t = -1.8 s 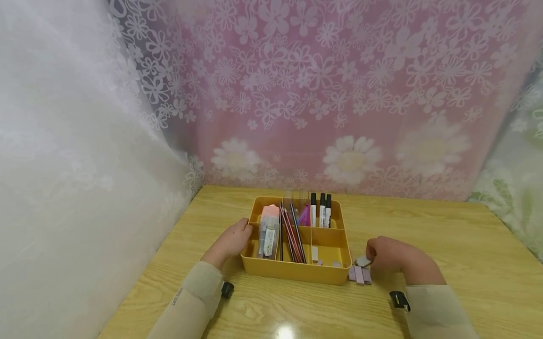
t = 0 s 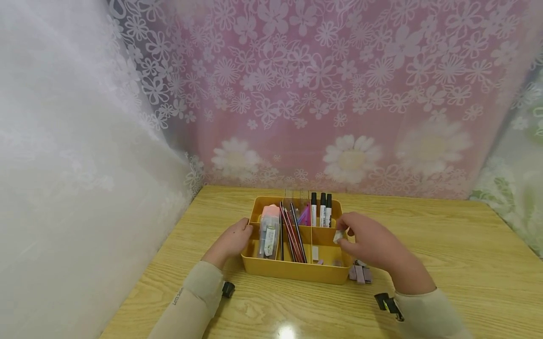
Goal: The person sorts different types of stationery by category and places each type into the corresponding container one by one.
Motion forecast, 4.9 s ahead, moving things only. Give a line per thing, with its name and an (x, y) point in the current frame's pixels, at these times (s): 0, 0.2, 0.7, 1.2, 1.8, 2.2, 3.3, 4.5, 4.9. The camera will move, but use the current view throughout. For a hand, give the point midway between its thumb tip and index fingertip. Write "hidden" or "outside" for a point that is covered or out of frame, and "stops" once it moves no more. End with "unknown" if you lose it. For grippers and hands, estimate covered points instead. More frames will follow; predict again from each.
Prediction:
white eraser: (338, 237) (330, 237) (326, 256) stops
gray-white eraser: (362, 263) (362, 263) (362, 263) (362, 263) (362, 260) (362, 253) (360, 234) (330, 252) (330, 252)
right hand: (343, 235) (336, 235) (333, 233) (359, 231) (364, 255) (368, 254) (361, 237) (341, 236) (354, 236)

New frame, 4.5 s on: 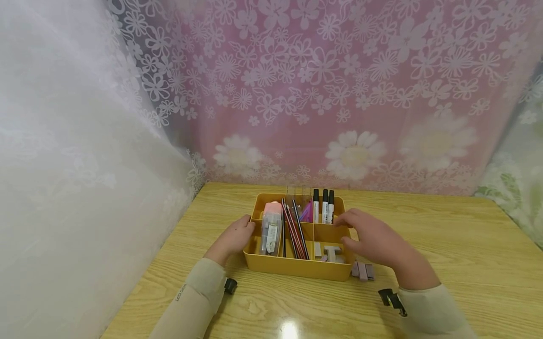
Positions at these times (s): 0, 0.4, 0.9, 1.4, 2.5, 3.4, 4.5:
pink eraser: hidden hidden hidden hidden (357, 245) (340, 228) (323, 258)
right hand: (343, 233) (356, 233) (355, 243) (351, 247) (360, 242) (339, 224) (355, 232)

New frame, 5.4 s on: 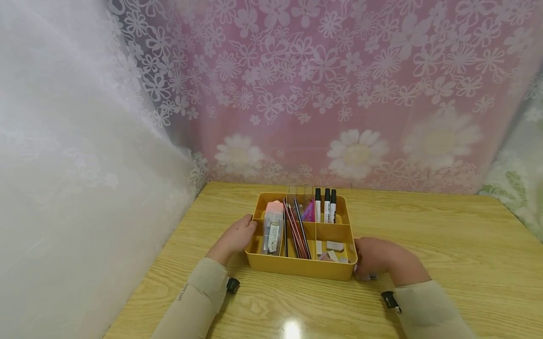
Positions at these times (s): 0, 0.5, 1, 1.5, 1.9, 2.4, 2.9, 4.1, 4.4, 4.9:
lilac eraser: (356, 268) (358, 255) (360, 242) (361, 229) (351, 224) (333, 245) stops
light pink eraser: (366, 277) (366, 277) (366, 277) (366, 277) (366, 277) (366, 277) (366, 277) (363, 244) (362, 238) (348, 229)
right hand: (360, 267) (358, 263) (358, 246) (365, 230) (355, 225) (347, 226) (365, 256) (364, 254) (363, 240) (349, 229)

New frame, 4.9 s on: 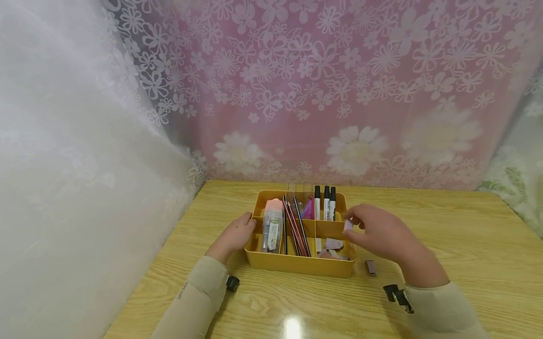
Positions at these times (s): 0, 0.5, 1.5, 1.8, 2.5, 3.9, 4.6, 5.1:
light pink eraser: (348, 226) (343, 229) (343, 251) stops
mauve eraser: (371, 267) (371, 267) (371, 267) (371, 267) (369, 270) (357, 224) (329, 241) (329, 241)
right hand: (349, 226) (345, 230) (368, 246) (370, 255) (370, 262) (361, 226) (347, 225) (350, 225)

